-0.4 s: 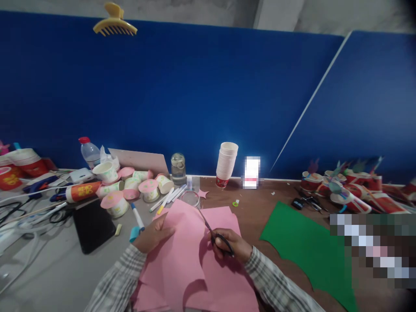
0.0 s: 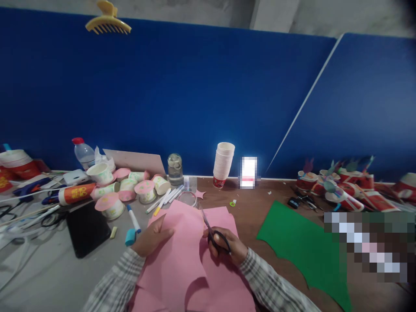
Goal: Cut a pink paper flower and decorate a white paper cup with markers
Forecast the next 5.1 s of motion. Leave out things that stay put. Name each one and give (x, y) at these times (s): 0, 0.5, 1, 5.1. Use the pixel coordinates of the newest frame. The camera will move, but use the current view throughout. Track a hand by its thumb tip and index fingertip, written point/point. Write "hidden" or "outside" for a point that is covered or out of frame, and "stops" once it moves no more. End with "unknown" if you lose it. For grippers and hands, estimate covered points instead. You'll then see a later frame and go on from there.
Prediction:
black-handled scissors: (211, 231) (210, 230) (211, 231) (207, 224)
pink paper sheet with scalloped edge: (176, 250) (176, 250) (176, 251) (166, 207)
left hand: (173, 231)/(178, 214) (175, 231)/(179, 214) (174, 230)/(178, 214) (170, 217)/(179, 210)
right hand: (215, 237)/(204, 236) (215, 236)/(205, 236) (214, 237)/(205, 237) (197, 228)/(202, 216)

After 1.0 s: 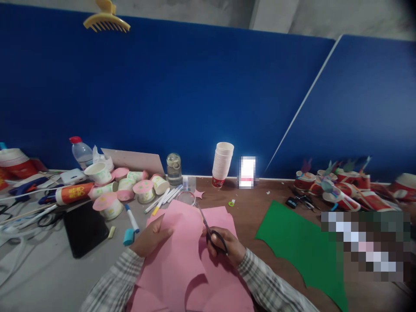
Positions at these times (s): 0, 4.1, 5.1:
black-handled scissors: (209, 231) (205, 223) (193, 232)
pink paper sheet with scalloped edge: (175, 250) (165, 207) (161, 207)
left hand: (172, 230)/(177, 214) (169, 217)/(178, 210) (167, 216)/(175, 207)
right hand: (212, 237)/(204, 237) (196, 227)/(200, 216) (190, 233)/(186, 230)

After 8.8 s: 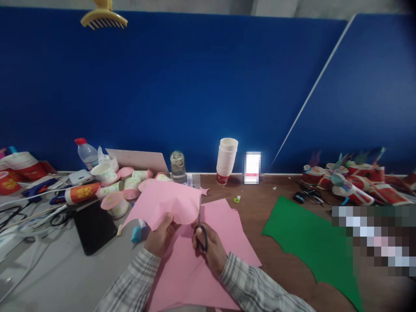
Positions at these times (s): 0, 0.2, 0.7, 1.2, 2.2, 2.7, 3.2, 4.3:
black-handled scissors: (200, 226) (199, 226) (198, 228) (198, 228) (193, 233) (191, 236) (191, 236) (195, 232)
right hand: (198, 228)/(193, 230) (197, 228)/(192, 230) (195, 231)/(191, 229) (193, 232)/(191, 230) (188, 241)/(187, 233) (186, 244)/(186, 239) (186, 246)/(185, 239) (192, 238)/(190, 236)

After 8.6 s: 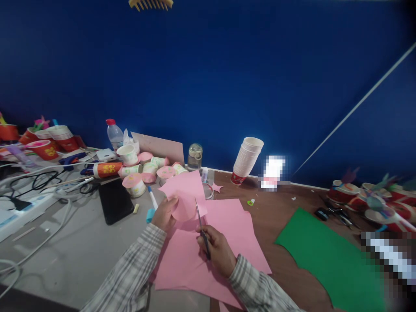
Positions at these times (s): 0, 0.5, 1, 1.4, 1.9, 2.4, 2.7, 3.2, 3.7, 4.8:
pink paper sheet with scalloped edge: (184, 192) (184, 194) (184, 195) (188, 198) (192, 200) (193, 202) (193, 202) (193, 202) (193, 203) (190, 201)
left hand: (179, 196)/(181, 194) (178, 195)/(179, 194) (178, 196)/(179, 194) (181, 199)/(182, 196) (186, 204)/(188, 198) (186, 204)/(188, 197) (187, 205)/(188, 198) (187, 205)/(189, 198) (187, 205)/(188, 202) (182, 200)/(184, 196)

